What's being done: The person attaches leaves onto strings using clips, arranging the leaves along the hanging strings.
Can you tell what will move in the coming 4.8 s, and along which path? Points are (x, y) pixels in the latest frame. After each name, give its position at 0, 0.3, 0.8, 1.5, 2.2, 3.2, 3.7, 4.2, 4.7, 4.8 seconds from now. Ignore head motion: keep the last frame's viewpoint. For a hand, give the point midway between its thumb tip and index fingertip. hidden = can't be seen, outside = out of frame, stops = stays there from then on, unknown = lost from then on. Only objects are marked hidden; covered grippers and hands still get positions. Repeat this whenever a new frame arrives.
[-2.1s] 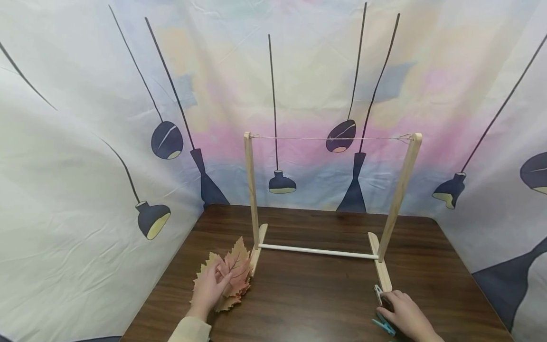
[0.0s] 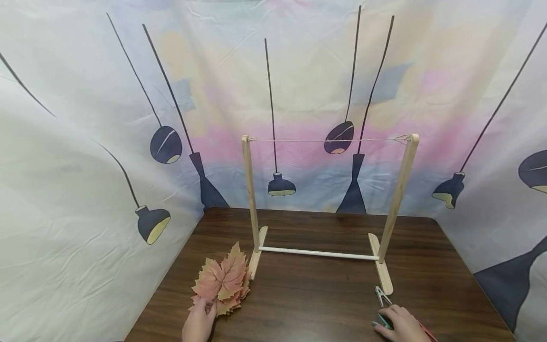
orange maple leaf: (220, 276) (221, 276) (220, 276) (218, 271) (234, 245) (283, 250) (291, 256) (291, 245) (267, 249) (266, 246)
teal clothespin: (382, 322) (383, 322) (383, 321) (382, 317) (383, 313) (376, 296) (376, 292) (376, 286) (375, 268) (375, 262)
left hand: (205, 309) (205, 315) (202, 318) (193, 302) (206, 274) (241, 251) (253, 246) (257, 235) (259, 227) (259, 224)
right hand: (370, 324) (371, 324) (371, 324) (370, 318) (371, 316) (366, 296) (365, 293) (365, 286) (368, 268) (368, 262)

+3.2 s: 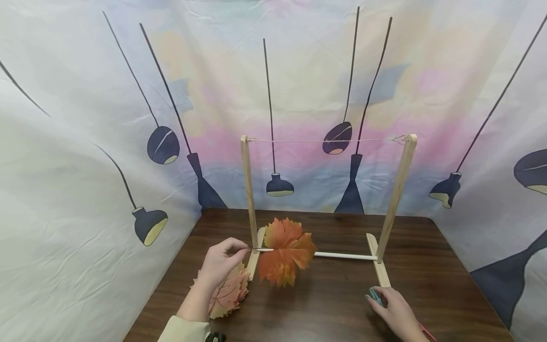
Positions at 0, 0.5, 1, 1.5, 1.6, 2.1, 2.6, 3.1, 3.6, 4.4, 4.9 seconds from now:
orange maple leaf: (285, 251) (294, 259) (292, 246) (268, 251) (267, 247) (273, 250) (276, 251) (278, 249) (279, 229) (279, 217) (285, 206)
teal clothespin: (375, 295) (375, 292) (375, 286) (374, 268) (374, 262) (377, 233) (378, 221) (376, 214) (366, 199) (366, 166) (351, 151)
left hand: (240, 252) (252, 247) (256, 236) (258, 228) (258, 225) (260, 219) (261, 213) (263, 210) (270, 193) (273, 182) (275, 173)
right hand: (365, 296) (364, 293) (364, 286) (366, 268) (367, 262) (371, 234) (373, 214) (371, 207) (361, 191) (361, 156) (344, 142)

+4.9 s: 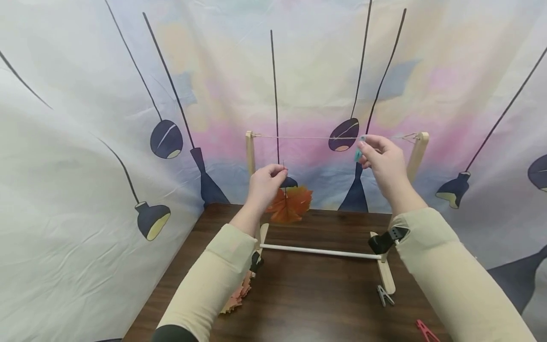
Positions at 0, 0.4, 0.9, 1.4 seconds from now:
teal clothespin: (360, 149) (349, 143) (331, 139) (314, 136)
left hand: (280, 170) (286, 164) (286, 159) (286, 154)
right hand: (353, 139) (343, 134) (325, 129) (308, 125)

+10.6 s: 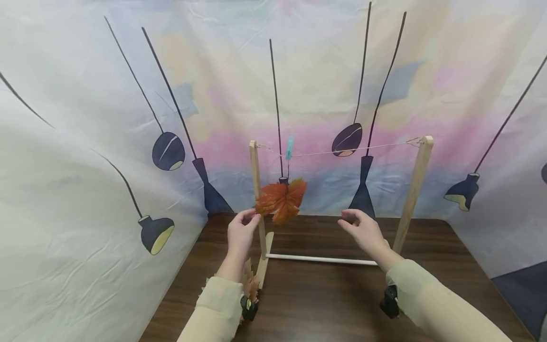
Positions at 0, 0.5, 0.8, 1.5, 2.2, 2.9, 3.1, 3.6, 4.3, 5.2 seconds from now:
left hand: (251, 213) (252, 228) (250, 241) (243, 258) (238, 268) (231, 277) (230, 278) (223, 291) (217, 312) (210, 324)
right hand: (333, 217) (338, 229) (344, 241) (356, 257) (365, 271) (374, 287) (376, 291) (380, 297) (385, 304) (393, 310)

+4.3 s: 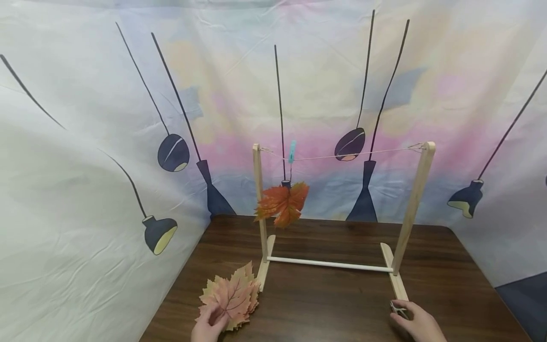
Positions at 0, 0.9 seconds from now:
left hand: (218, 313) (210, 324)

